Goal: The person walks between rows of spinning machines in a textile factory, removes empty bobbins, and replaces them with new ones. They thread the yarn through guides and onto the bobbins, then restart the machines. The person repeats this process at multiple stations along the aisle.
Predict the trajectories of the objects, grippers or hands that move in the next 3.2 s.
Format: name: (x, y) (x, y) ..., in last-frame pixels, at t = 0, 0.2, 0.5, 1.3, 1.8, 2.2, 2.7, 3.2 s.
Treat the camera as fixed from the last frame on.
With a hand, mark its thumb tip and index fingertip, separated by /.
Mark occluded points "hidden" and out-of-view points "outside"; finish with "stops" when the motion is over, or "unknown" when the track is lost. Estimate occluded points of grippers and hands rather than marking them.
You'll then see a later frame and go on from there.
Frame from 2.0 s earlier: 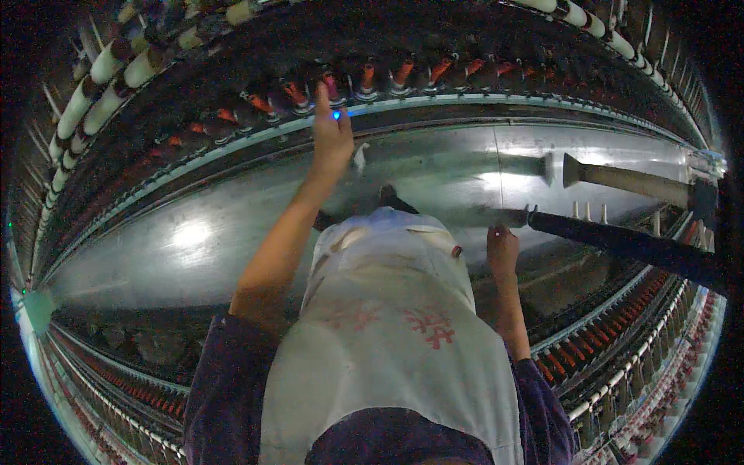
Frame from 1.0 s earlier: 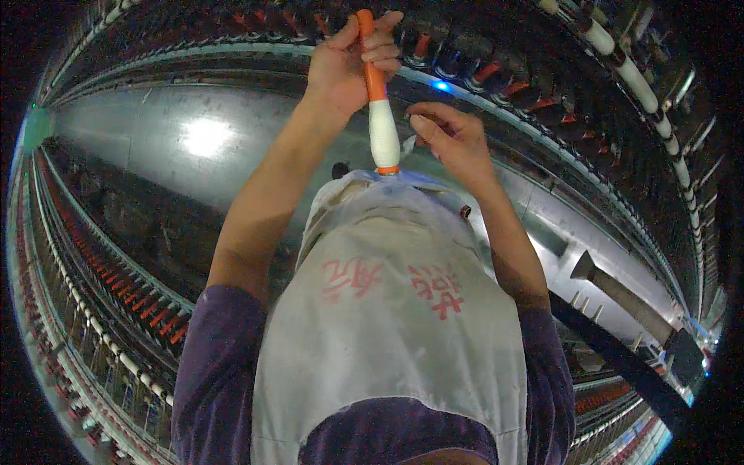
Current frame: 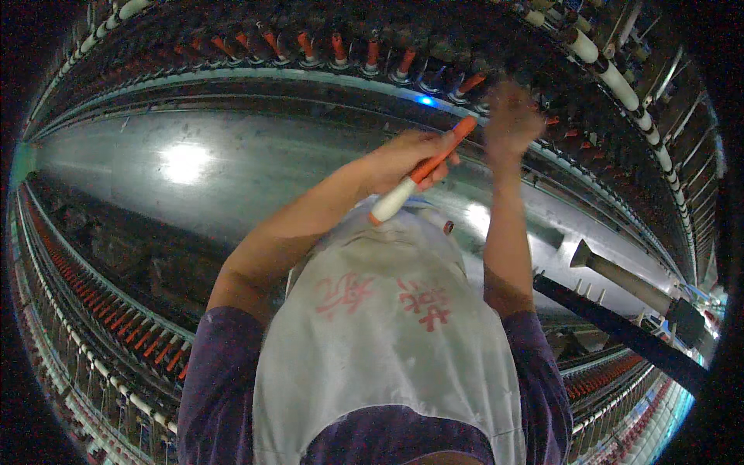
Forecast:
orange bobbin with white yarn: (420, 173) (331, 135) (244, 155) (196, 161) (335, 82) (443, 50) (435, 70) (434, 75)
left hand: (446, 137)/(448, 156) (367, 141)/(356, 125) (259, 156)/(253, 152) (198, 136)/(199, 146) (328, 78)/(330, 72) (445, 58)/(439, 40) (438, 80)/(427, 64) (445, 56)/(453, 43)
right hand: (506, 92)/(504, 93) (554, 86)/(545, 88) (493, 141)/(491, 136) (433, 108)/(432, 109) (477, 100)/(465, 89) (593, 92)/(570, 68) (620, 17)/(604, 6) (460, 69)/(458, 67)

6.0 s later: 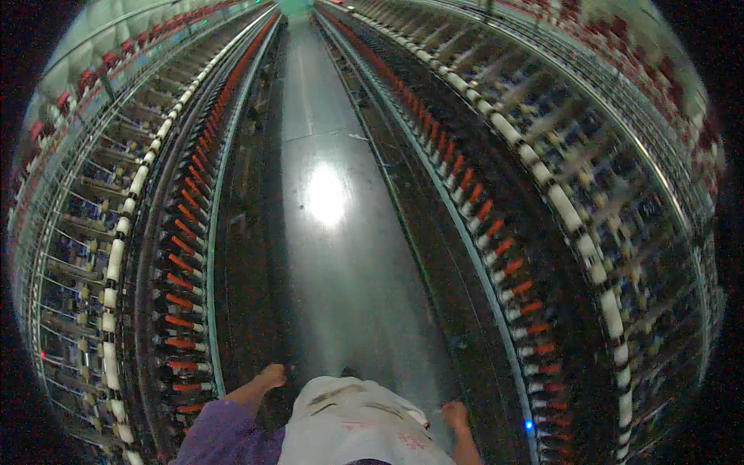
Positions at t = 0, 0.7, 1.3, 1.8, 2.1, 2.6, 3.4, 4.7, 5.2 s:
left hand: (290, 378)/(289, 375) (294, 270)/(294, 270) (270, 210)/(268, 214) (288, 113)/(287, 119) (271, 142)/(270, 147) (283, 77)/(283, 80) (271, 81)/(271, 82) (284, 41)/(284, 43) (291, 38)/(291, 38)
right hand: (447, 409)/(448, 409) (401, 234)/(404, 235) (373, 173)/(376, 175) (367, 137)/(370, 140) (323, 81)/(324, 83) (349, 91)/(353, 93) (308, 46)/(309, 47) (314, 34)/(315, 35) (318, 33)/(318, 35)

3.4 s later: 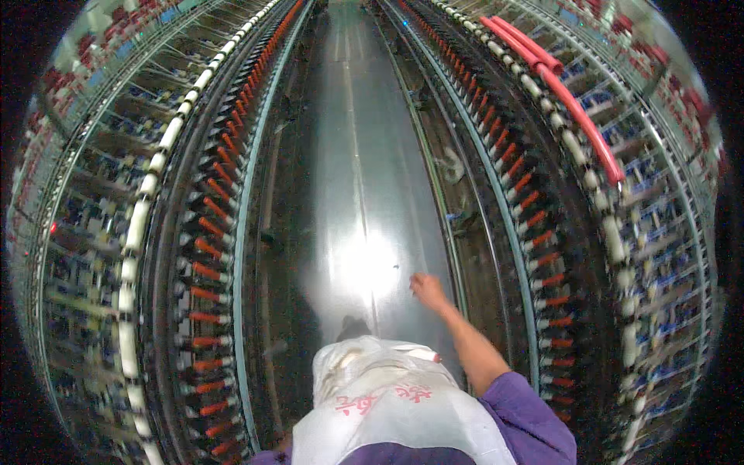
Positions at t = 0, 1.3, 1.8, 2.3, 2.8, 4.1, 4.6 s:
orange bobbin with white yarn: hidden hidden (404, 2) (404, 2) (404, 2) (392, 6) (389, 13)
left hand: (304, 410)/(305, 413) (318, 102)/(317, 105) (336, 73)/(336, 74) (325, 66)/(324, 66) (397, 18)/(401, 19) (402, 6)/(402, 7) (399, 11)/(397, 12)
right hand: (415, 287)/(415, 284) (404, 101)/(406, 103) (403, 79)/(404, 82) outside outside outside (383, 14)/(392, 13)

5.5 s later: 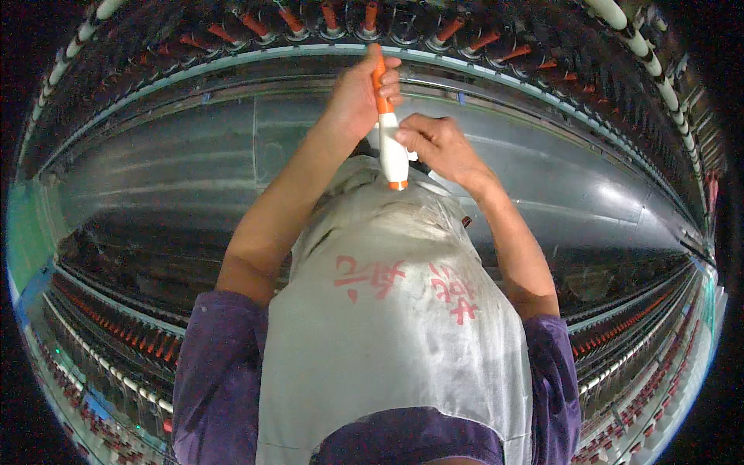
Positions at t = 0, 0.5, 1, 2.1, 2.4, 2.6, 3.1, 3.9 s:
orange bobbin with white yarn: (387, 119) (413, 133) (242, 122) (211, 177) (212, 168) (212, 154) (198, 129) (405, 11)
left hand: (370, 47)/(396, 65) (445, 93)/(448, 112) (258, 119)/(253, 110) (201, 156)/(211, 165) (203, 148)/(212, 157) (202, 132)/(213, 139) (197, 108)/(202, 119) (408, 19)/(403, 6)
right hand: (401, 132)/(406, 134) (471, 86)/(472, 87) (474, 90)/(470, 84) (386, 46)/(396, 47) (413, 34)/(415, 39) (407, 85)/(410, 91) (418, 66)/(405, 44) (469, 37)/(456, 30)

